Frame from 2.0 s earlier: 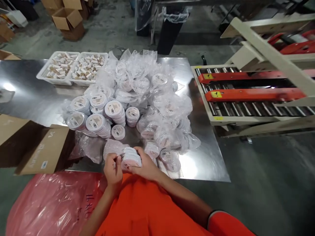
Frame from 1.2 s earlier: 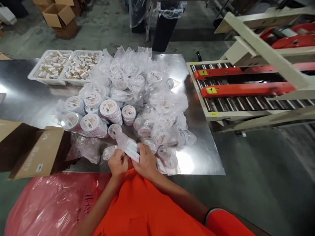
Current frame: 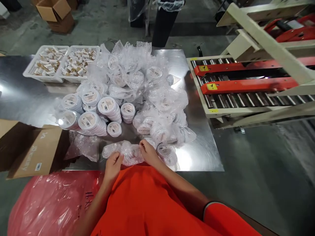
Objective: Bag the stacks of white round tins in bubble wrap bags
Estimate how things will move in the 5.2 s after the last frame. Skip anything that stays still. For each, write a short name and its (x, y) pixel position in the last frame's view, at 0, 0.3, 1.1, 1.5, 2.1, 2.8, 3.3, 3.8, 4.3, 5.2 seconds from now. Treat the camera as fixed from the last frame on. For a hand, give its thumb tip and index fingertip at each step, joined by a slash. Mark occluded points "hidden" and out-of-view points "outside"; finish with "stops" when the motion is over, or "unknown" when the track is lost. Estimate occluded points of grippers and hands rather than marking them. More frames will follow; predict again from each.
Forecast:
stack of white round tins: (131, 154) (136, 156) (135, 148) (142, 150) (142, 150) (142, 150) (142, 150) (142, 150) hidden hidden
bubble wrap bag: (129, 153) (135, 155) (135, 146) (140, 147) (140, 147) (140, 147) (140, 147) (140, 147) hidden hidden
stack of white round tins: (128, 110) (128, 110) (128, 110) (128, 110) (128, 110) (128, 110) (127, 111) (128, 108) (121, 157) (126, 150)
bubble wrap bag: (111, 150) (111, 150) (100, 148) (95, 147) (104, 152) (108, 149) (89, 153) (86, 149) (102, 143) (103, 155)
left hand: (123, 153)/(120, 162) (130, 150)/(130, 158) (103, 152)/(104, 155) (102, 149)/(106, 154) (118, 155)/(115, 161) (117, 159)/(116, 160) (98, 163)/(96, 165) (98, 158)/(97, 159) (119, 155)/(116, 151) (122, 157)/(123, 157)
right hand: (139, 146)/(139, 148) (134, 157)/(132, 149) (124, 152)/(125, 141) (116, 155)/(116, 160) (117, 155)/(121, 158) (117, 153)/(120, 156) (128, 113)/(132, 106) (126, 108)/(132, 104) (125, 155)/(122, 153) (125, 157)/(130, 146)

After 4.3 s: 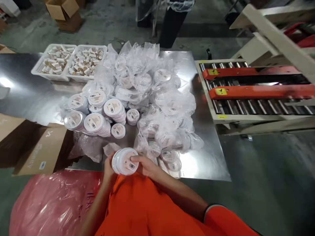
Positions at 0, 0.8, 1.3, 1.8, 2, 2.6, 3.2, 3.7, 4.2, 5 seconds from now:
stack of white round tins: (126, 161) (131, 155) (134, 150) (134, 149) (133, 151) (131, 157) (129, 162) (129, 161) (129, 149) (140, 143)
bubble wrap bag: (111, 151) (112, 155) (120, 145) (122, 146) (118, 150) (129, 153) (127, 158) (128, 160) (128, 149) (138, 141)
bubble wrap bag: (92, 147) (92, 147) (92, 147) (92, 147) (92, 147) (92, 147) (92, 147) (92, 147) (92, 147) (108, 154)
left hand: (124, 160)/(121, 155) (126, 162)/(127, 161) (125, 158)/(125, 161) (126, 156)/(128, 155) (126, 154)/(127, 153) (122, 155)/(121, 157) (119, 162)/(120, 160) (119, 162)/(118, 158) (126, 151)/(124, 146) (102, 158)/(104, 158)
right hand: (130, 160)/(127, 157) (130, 161)/(134, 150) (131, 156)/(139, 146) (132, 155)/(139, 145) (129, 159)/(136, 146) (137, 152)/(141, 155) (138, 157)/(137, 159) (139, 154)/(136, 155) (134, 147)/(128, 145) (120, 145)/(119, 150)

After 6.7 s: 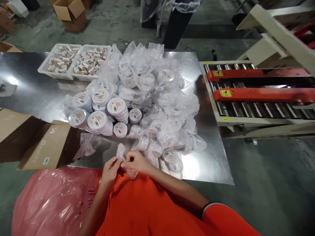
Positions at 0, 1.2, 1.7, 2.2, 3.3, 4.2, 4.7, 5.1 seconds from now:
stack of white round tins: (135, 116) (137, 116) (138, 113) (130, 157) (132, 156) (133, 152) (131, 157) (129, 156)
bubble wrap bag: (125, 161) (109, 159) (111, 157) (117, 148) (115, 159) (129, 153) (130, 160) (128, 158)
left hand: (122, 158)/(122, 165) (102, 159)/(103, 161) (101, 161)/(102, 167) (121, 157)/(120, 156) (129, 161)/(128, 164) (130, 163)/(130, 165) (122, 161)/(120, 172) (118, 162)/(120, 167)
right hand: (121, 164)/(131, 164) (134, 115)/(138, 111) (138, 113)/(142, 106) (131, 156)/(130, 155) (132, 161)/(135, 147) (140, 145)/(138, 143) unknown

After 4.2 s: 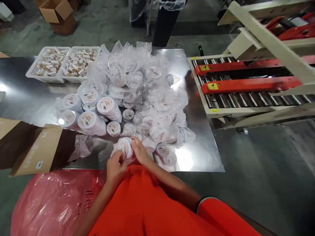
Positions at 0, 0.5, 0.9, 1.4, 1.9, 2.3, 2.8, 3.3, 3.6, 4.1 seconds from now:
stack of white round tins: (125, 148) (123, 153) (121, 152) (131, 150) (134, 150) (131, 147) hidden hidden hidden hidden
bubble wrap bag: (121, 149) (121, 156) (120, 154) (130, 149) (133, 151) (130, 147) hidden hidden hidden hidden
bubble wrap bag: (80, 147) (80, 147) (80, 147) (80, 147) (82, 145) (91, 149) (110, 156) (114, 149) (117, 151) (108, 149)
left hand: (123, 159)/(122, 161) (115, 158)/(113, 168) (111, 159)/(113, 164) (130, 154)/(133, 159) (85, 152)/(80, 149) (90, 156)/(90, 157) (107, 167)/(111, 167) (110, 156)/(104, 149) (106, 158)/(108, 158) (110, 156)/(105, 162)

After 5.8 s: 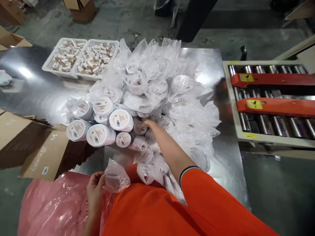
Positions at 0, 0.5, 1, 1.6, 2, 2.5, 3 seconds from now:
stack of white round tins: hidden hidden (145, 125) (140, 177) (137, 176) (136, 176) (135, 174)
bubble wrap bag: (116, 176) hidden hidden (115, 172) (114, 177) (112, 168) (111, 177)

